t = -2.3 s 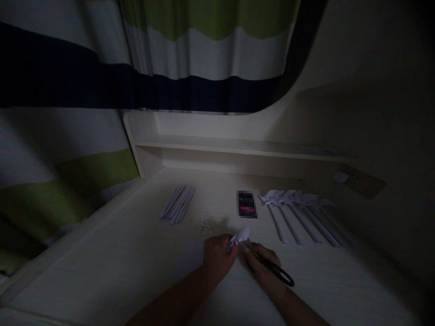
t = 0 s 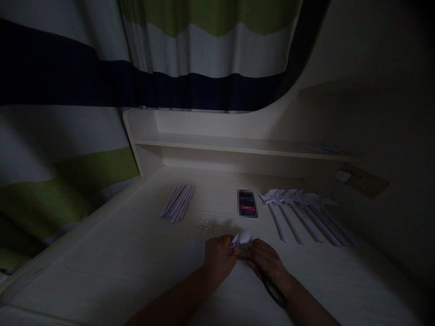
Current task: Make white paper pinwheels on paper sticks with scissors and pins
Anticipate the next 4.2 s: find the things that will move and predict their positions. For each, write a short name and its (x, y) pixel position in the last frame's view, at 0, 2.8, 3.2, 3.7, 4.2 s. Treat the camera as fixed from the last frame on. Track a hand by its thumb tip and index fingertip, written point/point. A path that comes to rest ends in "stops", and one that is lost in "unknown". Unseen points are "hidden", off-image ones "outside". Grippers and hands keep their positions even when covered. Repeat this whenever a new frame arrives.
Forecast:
black-handled scissors: (262, 273) hidden (264, 272) (260, 256) (265, 258)

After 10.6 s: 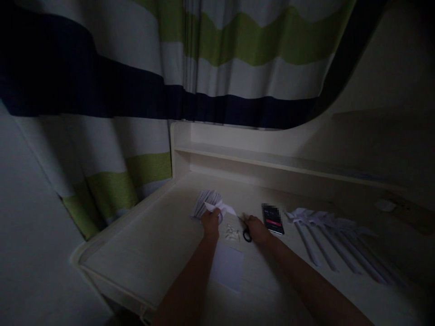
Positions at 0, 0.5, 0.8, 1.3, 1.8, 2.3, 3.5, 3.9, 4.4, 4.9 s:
white paper pinwheel head: hidden hidden hidden (249, 231) (264, 247) (264, 244) (266, 242) (265, 242) (268, 242) (269, 243)
small white pin: hidden hidden (233, 237) (278, 243) (279, 248) hidden hidden hidden hidden hidden
right hand: (246, 226)/(243, 222) (233, 239)/(234, 241) (239, 247)/(237, 247) (277, 247)/(277, 245) (281, 249)/(278, 249) (277, 252)/(272, 251) (275, 250)/(272, 250) stops

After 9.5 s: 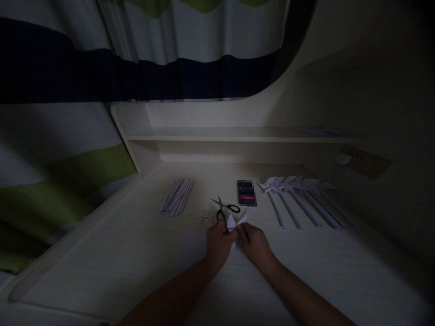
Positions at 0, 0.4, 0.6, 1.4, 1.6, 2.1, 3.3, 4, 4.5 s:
white paper pinwheel head: (235, 224) (231, 223) (232, 224) (235, 225) (235, 224) (235, 224) (244, 228) (243, 225) (237, 217)
left hand: (236, 231)/(232, 235) (232, 226)/(233, 224) (234, 227)/(233, 224) (235, 232)/(234, 231) (234, 230)/(232, 232) (234, 225)/(231, 220) (239, 233)/(235, 229) (239, 228)/(234, 227) (233, 221)/(230, 220)
right hand: (239, 226)/(236, 234) (238, 230)/(237, 225) (239, 231)/(237, 230) (240, 232)/(237, 236) (240, 233)/(236, 234) (247, 220)/(246, 222) (249, 229)/(247, 225) (250, 225)/(248, 221) (245, 222)/(241, 224)

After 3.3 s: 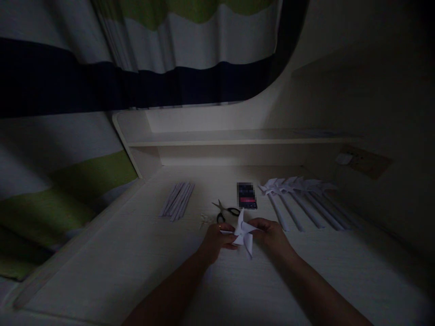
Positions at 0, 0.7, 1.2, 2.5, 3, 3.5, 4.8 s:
white paper pinwheel head: (244, 231) (243, 229) (236, 220) (240, 225) (239, 222) (240, 224) (252, 220)
left hand: (239, 236)/(235, 232) (239, 232)/(234, 230) (232, 224)/(229, 223) (237, 227)/(238, 222) (234, 226)/(237, 222) (240, 231)/(241, 227) (175, 212)/(174, 209)
right hand: (249, 232)/(247, 228) (249, 228)/(247, 224) (244, 225)/(240, 227) (248, 221)/(244, 228) (253, 220)/(249, 218) (247, 229)/(243, 225) (256, 220)/(256, 220)

